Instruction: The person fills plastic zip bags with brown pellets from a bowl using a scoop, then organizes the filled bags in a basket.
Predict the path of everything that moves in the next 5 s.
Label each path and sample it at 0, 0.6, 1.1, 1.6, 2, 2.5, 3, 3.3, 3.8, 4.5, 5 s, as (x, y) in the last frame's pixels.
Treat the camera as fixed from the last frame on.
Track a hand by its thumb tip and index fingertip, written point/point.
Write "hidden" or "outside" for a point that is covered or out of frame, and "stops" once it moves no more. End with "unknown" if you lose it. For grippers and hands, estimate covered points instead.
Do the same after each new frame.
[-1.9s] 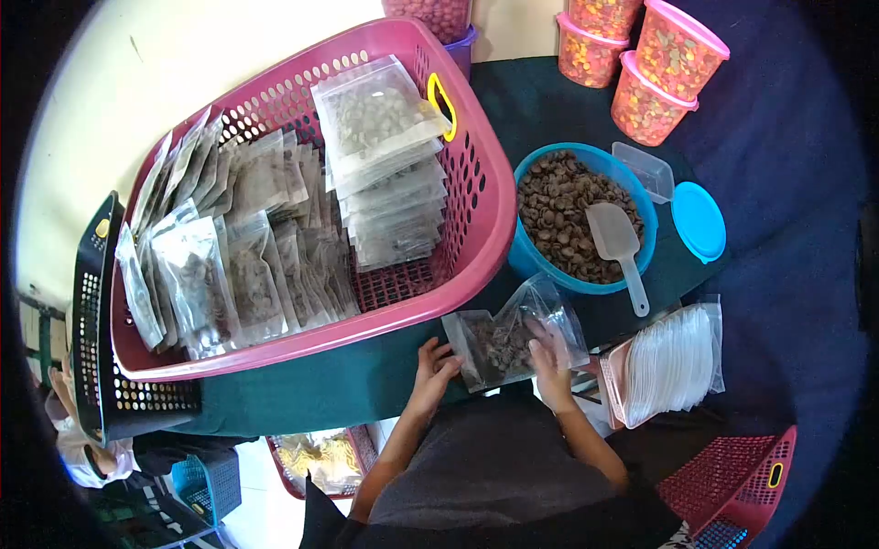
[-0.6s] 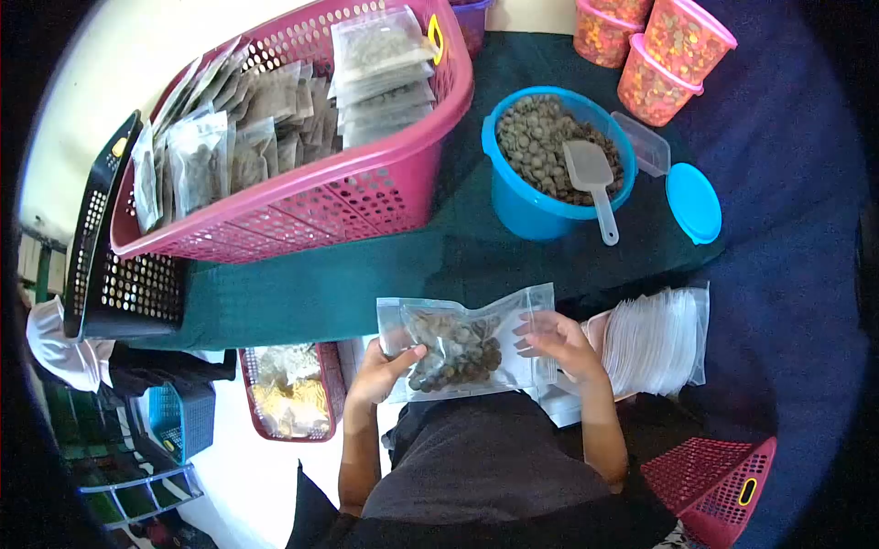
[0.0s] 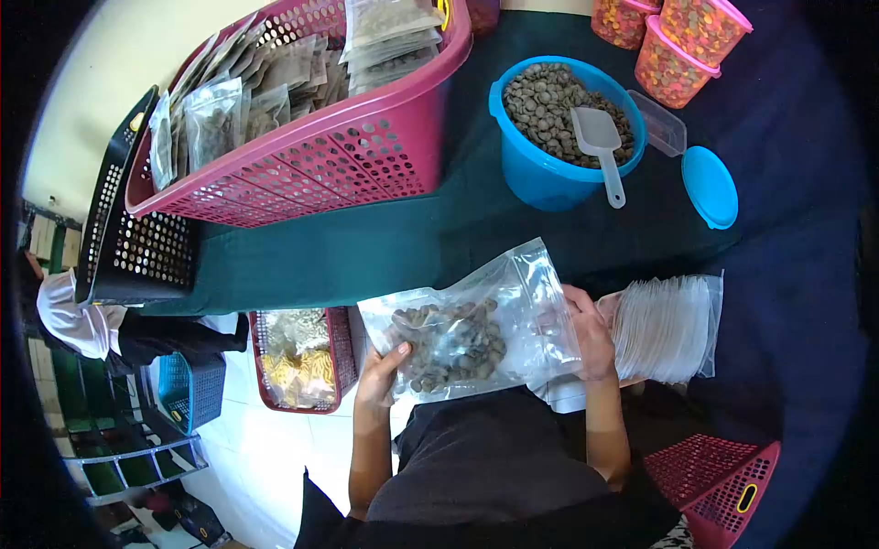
clear zip bag of brown pellets: (470, 336) (487, 294) (463, 256) (441, 231) (470, 218) (555, 174) (547, 162) (543, 155) (551, 168) (539, 185) (537, 191)
left hand: (407, 346)/(410, 318) (414, 308)/(416, 278) (402, 269)/(406, 246) (388, 237)/(393, 220) (394, 222)/(407, 201) (478, 248)/(487, 207) (532, 221)/(532, 198) (540, 208)/(538, 188) (550, 211)/(540, 187) (527, 220)/(525, 196) (522, 223)/(519, 206)
right hand: (582, 318)/(553, 286) (570, 305)/(590, 237) (553, 249)/(563, 220) (533, 235)/(542, 235) (594, 242)/(619, 205) (564, 186)/(616, 162) (570, 164)/(589, 137) (570, 200)/(577, 160) (574, 198)/(579, 169) (562, 219)/(559, 188) (558, 223)/(559, 189)

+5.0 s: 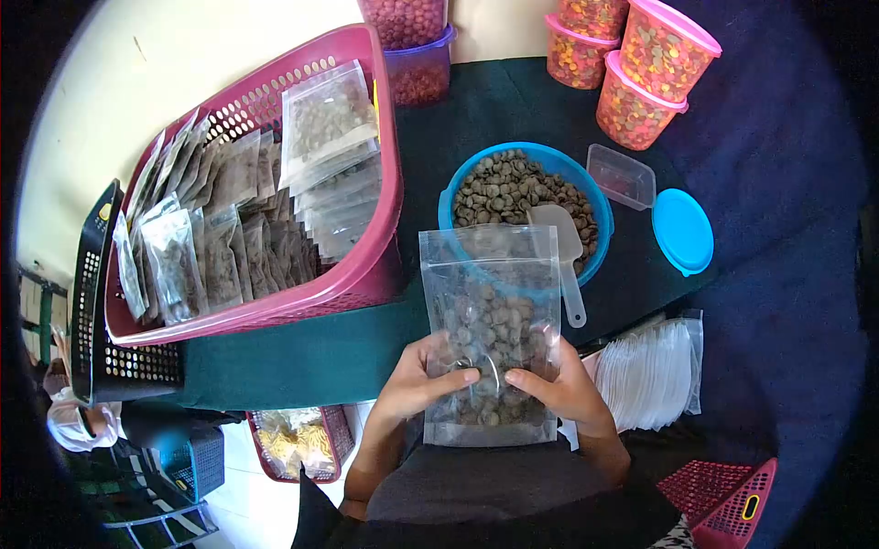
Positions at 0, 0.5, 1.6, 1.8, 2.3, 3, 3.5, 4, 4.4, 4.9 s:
clear zip bag of brown pellets: (490, 336) (460, 360) (435, 365) (423, 366) (400, 373) (376, 404) (430, 399) (426, 452) (425, 462) (420, 459)
left hand: (476, 373)/(474, 348) (410, 315)/(428, 313) (368, 318)/(383, 320) (366, 316)/(376, 320) (358, 315)/(366, 320) (348, 345)/(355, 352) (333, 411)/(385, 391) (351, 456)/(368, 439) (347, 459)/(363, 445) (339, 455)/(357, 439)
right hand: (510, 376)/(512, 330) (494, 372)/(490, 339) (464, 287)/(456, 297) (452, 286)/(446, 296) (424, 306)/(424, 309) (394, 343)/(396, 345) (491, 365)/(485, 364) (497, 448)/(490, 432) (486, 465)/(480, 446) (478, 455)/(475, 442)

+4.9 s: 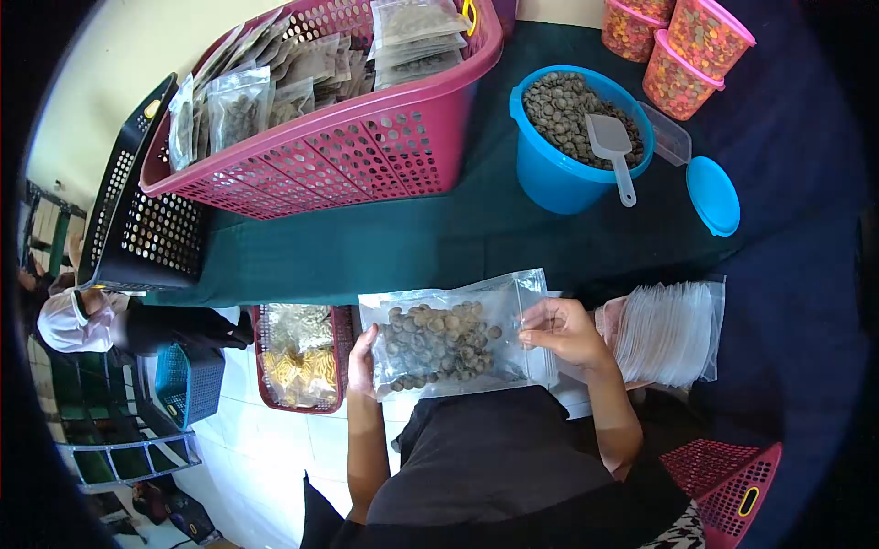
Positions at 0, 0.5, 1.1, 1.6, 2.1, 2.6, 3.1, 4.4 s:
clear zip bag of brown pellets: (457, 338) (451, 332) (452, 327) (453, 326) (454, 331) (464, 332) (454, 330) (565, 307)
right hand: (523, 336)/(520, 322) (516, 329)/(513, 316) (511, 311)/(504, 290) (512, 306)/(509, 279) (508, 294)/(507, 293) (521, 286)/(520, 290) (526, 361)/(518, 342) (576, 295)/(574, 287)

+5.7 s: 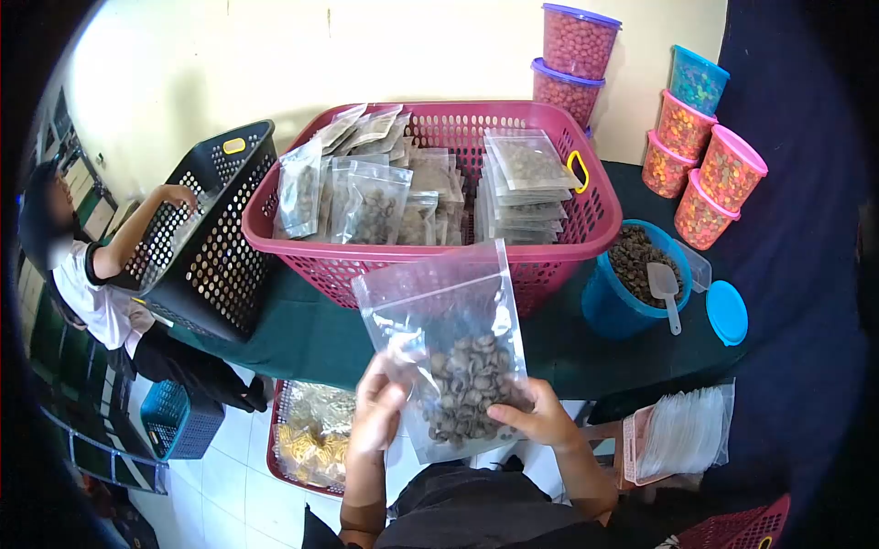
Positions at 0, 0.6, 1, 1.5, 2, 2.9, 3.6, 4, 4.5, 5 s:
clear zip bag of brown pellets: (446, 353) (391, 140) (493, 119) (539, 146) stops
left hand: (398, 386)/(405, 343) (357, 143)/(377, 151) (480, 116)/(482, 131) (535, 140)/(513, 146) (509, 141)/(490, 149) (544, 419)/(556, 375) (591, 474)/(623, 457) (645, 458)/(653, 446) (645, 429)/(644, 425) (660, 425)/(655, 424)
right hand: (491, 413)/(483, 387) (491, 392)/(479, 369) (473, 354)/(464, 345) (481, 335)/(471, 335) (479, 339)/(469, 336) (493, 378)/(477, 362) (638, 445)/(629, 434) (663, 458)/(656, 451) (666, 464)/(660, 458) (670, 443)/(663, 442)

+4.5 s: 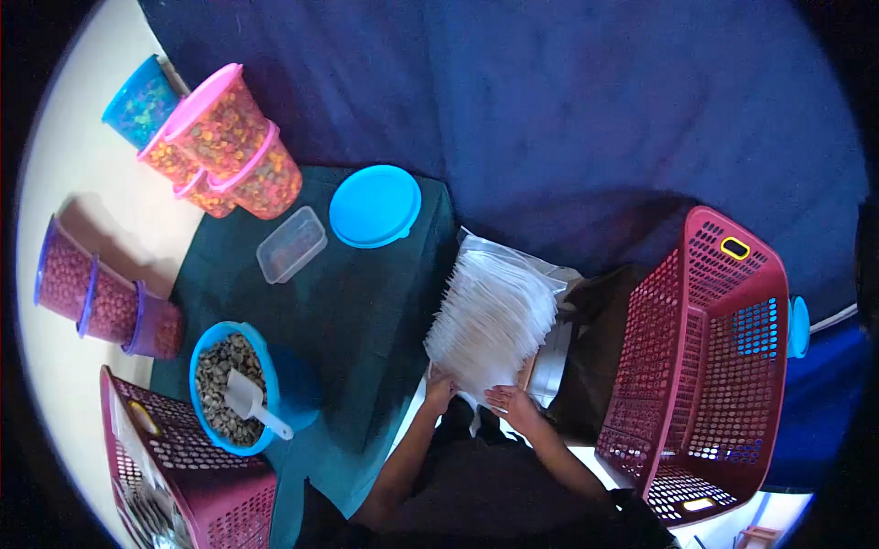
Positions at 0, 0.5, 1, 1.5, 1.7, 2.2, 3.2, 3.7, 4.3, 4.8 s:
empty clear zip bag: (481, 368) (467, 370) (431, 410) (361, 516) (351, 535) outside outside (261, 513) (231, 501) (238, 510)
translucent plastic scoop: (253, 402) (253, 402) (253, 402) (253, 402) (253, 402) (253, 402) (253, 402) (245, 397) (230, 404) (269, 476)
left hand: (453, 378)/(451, 369) (452, 371)/(446, 380) (411, 448)/(408, 440) (312, 534)/(320, 444) outside/(307, 473) outside/(269, 546) outside/(259, 508) (257, 546)/(246, 465) (270, 491)/(201, 467) (278, 494)/(206, 459)
right hand: (504, 389)/(492, 390) (477, 380)/(472, 382) (451, 383)/(439, 363) (377, 491)/(371, 487) (358, 513)/(357, 504) outside outside (269, 437)/(253, 411) (187, 352)/(193, 366) (254, 450)/(255, 445)

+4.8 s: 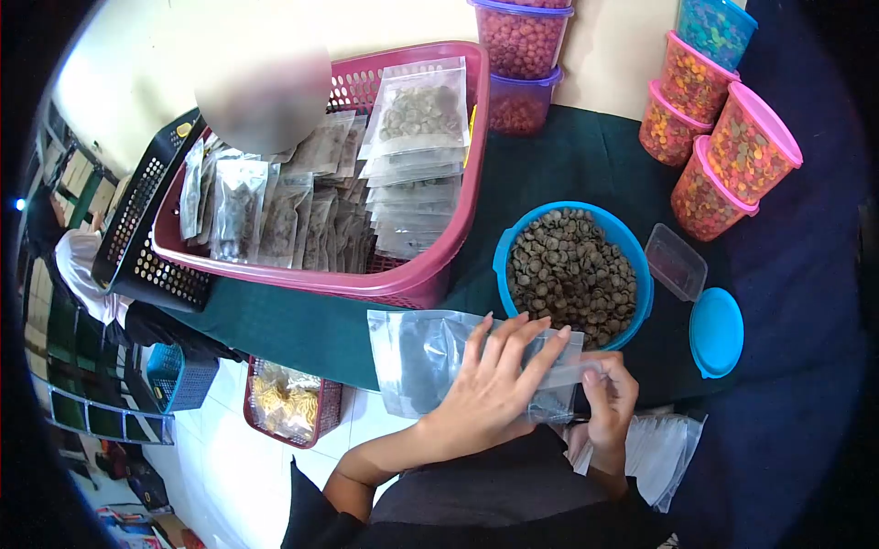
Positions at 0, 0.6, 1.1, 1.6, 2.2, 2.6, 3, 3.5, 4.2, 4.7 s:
empty clear zip bag: (467, 365) (532, 368) (524, 376) (544, 372) (550, 361) (520, 369) (479, 361) (466, 356) stops
translucent plastic scoop: (515, 373) (541, 394) (543, 390) (568, 376) (578, 362) (529, 374) (487, 371) (529, 367) (607, 354) (664, 257)
left hand: (528, 417)/(567, 331) (434, 381)/(393, 312) (446, 371)/(480, 333) (445, 348)/(457, 314) (472, 403)/(454, 303) (461, 369)/(449, 333) (459, 367)/(445, 341) (491, 425)/(445, 318) (495, 405)/(440, 318) (498, 403)/(423, 317)
right hand: (580, 377)/(582, 373) (613, 402)/(597, 402) (621, 377)/(600, 371) (648, 354)/(625, 350) (655, 339)/(631, 337) (585, 377)/(582, 369) (491, 369)/(498, 364) (472, 359)/(483, 357) (698, 349)/(689, 349) (673, 230)/(703, 218)

